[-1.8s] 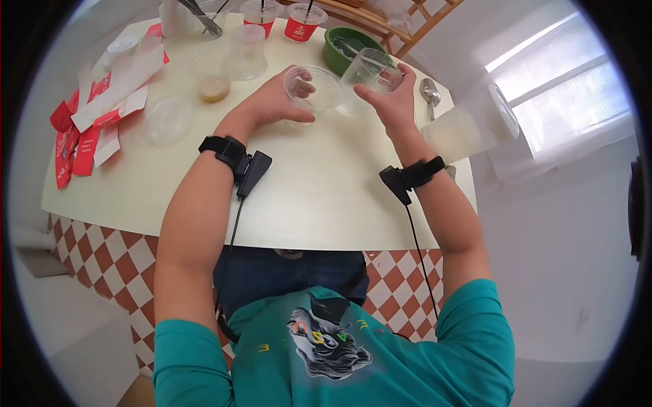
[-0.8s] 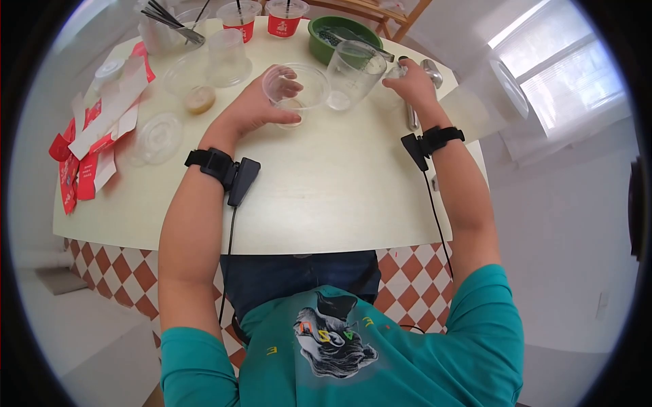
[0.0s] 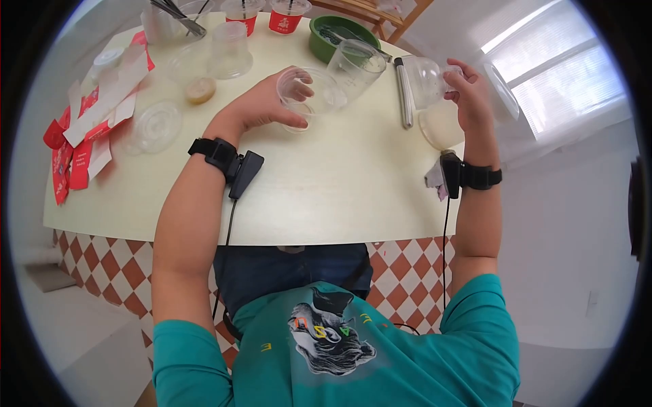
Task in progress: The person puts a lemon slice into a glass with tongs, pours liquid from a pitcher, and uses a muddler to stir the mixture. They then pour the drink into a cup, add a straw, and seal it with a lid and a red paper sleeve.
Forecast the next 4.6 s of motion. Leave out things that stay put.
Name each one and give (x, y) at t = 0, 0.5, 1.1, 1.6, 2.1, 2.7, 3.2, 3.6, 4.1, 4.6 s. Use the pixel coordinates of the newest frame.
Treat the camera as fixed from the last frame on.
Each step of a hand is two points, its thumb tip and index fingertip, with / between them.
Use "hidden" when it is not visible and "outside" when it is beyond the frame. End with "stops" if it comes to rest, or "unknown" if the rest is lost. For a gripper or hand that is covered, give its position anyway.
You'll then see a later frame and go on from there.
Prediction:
clear plastic cup: (305, 97) (310, 100) (312, 99) (312, 99) (307, 96) (302, 83) (310, 84) stops
clear graduated shaker body: (354, 70) (354, 70) (354, 70) (357, 72) (384, 82) (395, 80) stops
clear domed shaker lid: (430, 79) (405, 51) (377, 46) (372, 50) (406, 58) (420, 55) stops
left hand: (302, 124)/(308, 81) (306, 130)/(313, 87) (306, 130)/(316, 86) (306, 131)/(315, 87) (303, 126)/(309, 82) (303, 110)/(292, 71) (303, 114)/(300, 75) (271, 108)/(262, 70) (168, 143)/(160, 129) (159, 135)/(152, 133)
right hand: (440, 73)/(443, 61) (420, 42)/(427, 25) (383, 33)/(398, 14) (374, 42)/(378, 25) (406, 46)/(419, 34) (370, 65)/(394, 38) (311, 106)/(334, 51) (312, 104)/(332, 57) stops

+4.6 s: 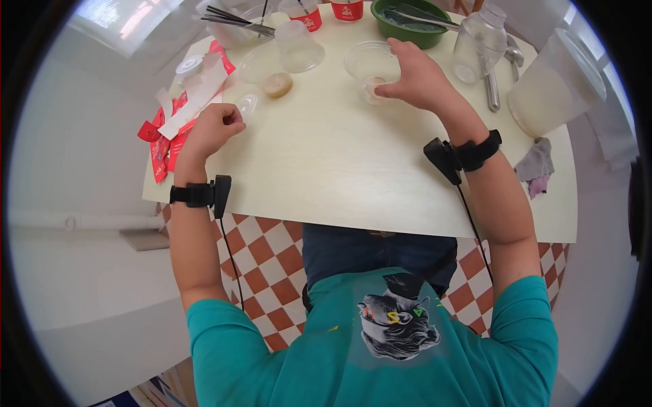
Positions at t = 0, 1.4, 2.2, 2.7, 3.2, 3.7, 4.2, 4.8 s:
clear plastic cup lid: (240, 110) (366, 62) stops
left hand: (240, 128)/(234, 127) (344, 53)/(333, 47) (369, 55)/(355, 45) (367, 52)/(367, 38) outside (201, 14)/(196, 25) (187, 6)/(186, 10) (196, 14)/(194, 14)
right hand: (380, 89)/(391, 41) (372, 95)/(386, 33) (363, 81)/(389, 42) stops

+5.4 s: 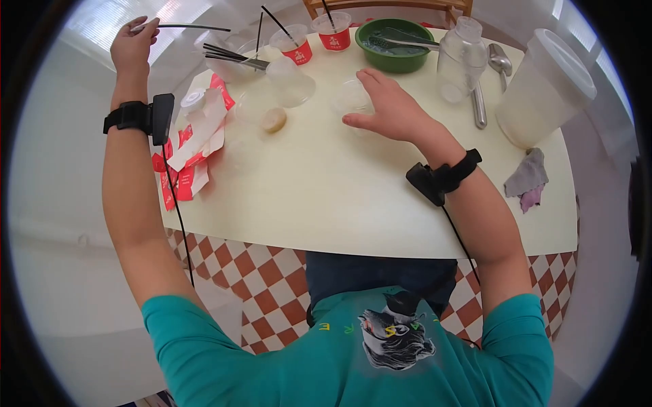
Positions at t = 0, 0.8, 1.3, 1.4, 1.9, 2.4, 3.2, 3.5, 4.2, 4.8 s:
black straw: (185, 26) (342, 71) (348, 81) (347, 82) (345, 74) stops
red paper sleeve: hidden hidden hidden hidden hidden hidden (194, 140) (196, 138) (199, 74) (347, 105)
left hand: (158, 19)/(150, 18) (327, 31)/(320, 19) (344, 58)/(338, 48) (340, 58)/(335, 49) (245, 65)/(242, 61) (219, 129)/(210, 126) (171, 172)/(170, 159) (172, 168)/(170, 157) (142, 115)/(142, 112) (230, 98)/(234, 88)

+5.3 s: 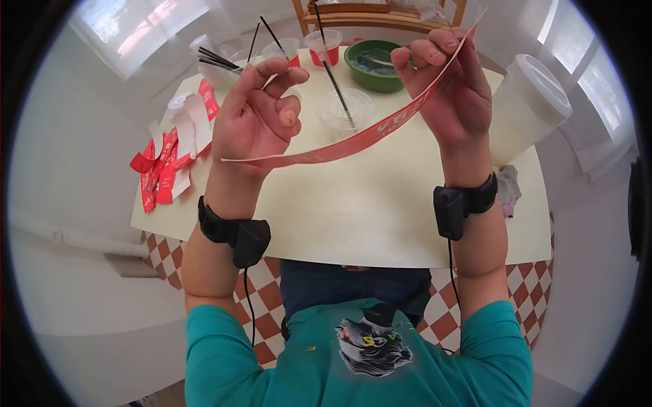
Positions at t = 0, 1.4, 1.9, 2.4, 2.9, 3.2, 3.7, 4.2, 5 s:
clear plastic cup: (345, 119) (345, 119) (345, 119) (345, 119) (345, 119) (343, 118) (340, 117) (357, 94) (319, 109)
clear plastic cup lid: (345, 110) hidden hidden hidden hidden hidden (340, 110) (358, 85) (314, 104)
black straw: (338, 94) hidden hidden hidden hidden hidden (336, 93) (360, 61) (322, 75)
red paper sleeve: (372, 137) (360, 95) (361, 111) (355, 113) (354, 95) (323, 92) (288, 97) (296, 108) (295, 128)
left hand: (251, 73)/(293, 67) (358, 75)/(355, 91) (362, 81)/(357, 99) (358, 81)/(358, 95) (358, 87)/(351, 46) (344, 122)/(329, 37) (305, 116)/(284, 66) (313, 127)/(299, 76) (336, 142)/(321, 85)
right hand: (475, 43)/(467, 40) (377, 79)/(385, 78) (364, 98)/(366, 94) (363, 97)/(372, 91) (383, 80)/(394, 67) (411, 62)/(389, 39) (338, 141)/(346, 90) (355, 114)/(364, 74) (317, 135)/(324, 84)

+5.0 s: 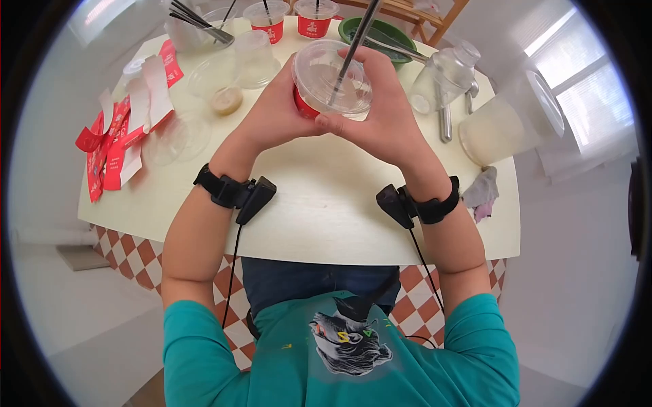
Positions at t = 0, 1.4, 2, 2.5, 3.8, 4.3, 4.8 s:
clear plastic cup: (330, 83) (323, 102) (316, 83) (311, 53) (311, 44) stops
clear graduated shaker body: (436, 86) (436, 86) (436, 86) (436, 86) (436, 86) (436, 86) (378, 123)
clear domed shaker lid: (458, 60) (458, 60) (458, 60) (458, 60) (458, 60) (458, 60) (402, 92)
clear plastic cup lid: (333, 76) (329, 91) (321, 72) (314, 41) (312, 32) stops
black straw: (356, 43) (331, 71) (320, 47) (312, 16) stops
red paper sleeve: (305, 104) (316, 124) (311, 103) (305, 70) (309, 58) stops
left hand: (337, 125)/(327, 55) (281, 82)/(287, 58) (262, 63)/(268, 49) (266, 71)/(261, 56) (265, 76)/(260, 66) (270, 78)/(264, 79) (338, 140)/(337, 87)
right hand: (323, 115)/(341, 54) (332, 125)/(347, 89) (326, 133)/(332, 96) (309, 95)/(319, 62) (392, 48)/(401, 20) (433, 76)/(486, 50) (384, 133)/(436, 56)

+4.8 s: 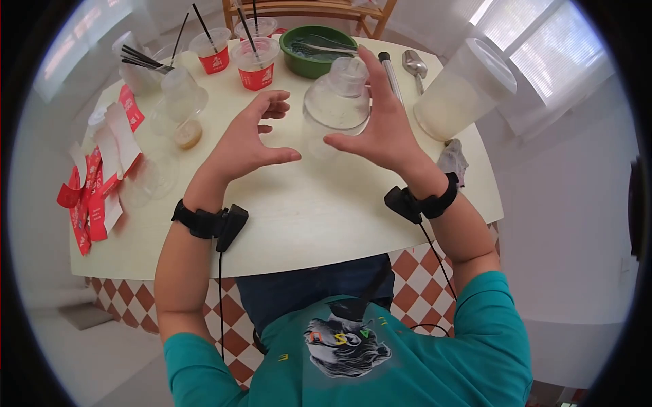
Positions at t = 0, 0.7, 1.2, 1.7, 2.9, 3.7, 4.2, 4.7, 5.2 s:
clear graduated shaker body: (328, 124) (289, 132) stops
clear domed shaker lid: (341, 90) (291, 99) (366, 63) (371, 83) (371, 83) (371, 83) (371, 83) (371, 83) hidden
metal tongs: (329, 48) (329, 48) (329, 48) (329, 48) (329, 48) (332, 48) (323, 47) (350, 25) (232, 92)
clear cup containing lemon slices: (180, 122) (180, 122) (180, 122) (180, 122) (180, 122) (180, 122) (196, 118) (206, 104) (210, 107)
left hand: (293, 148)/(284, 100) (298, 160)/(292, 91) (295, 163)/(286, 98) (294, 164)/(286, 99) (296, 169)/(283, 93) (195, 122)/(160, 96) (208, 121)/(176, 90) (212, 126)/(184, 77) (214, 129)/(191, 73)
right hand: (333, 132)/(367, 48) (286, 144)/(294, 57) (348, 93)/(386, 35) (360, 103)/(386, 65) (367, 123)/(375, 94) (345, 57)/(355, 43) (337, 54)/(352, 48) (366, 35)/(372, 28) (268, 74)/(254, 65)

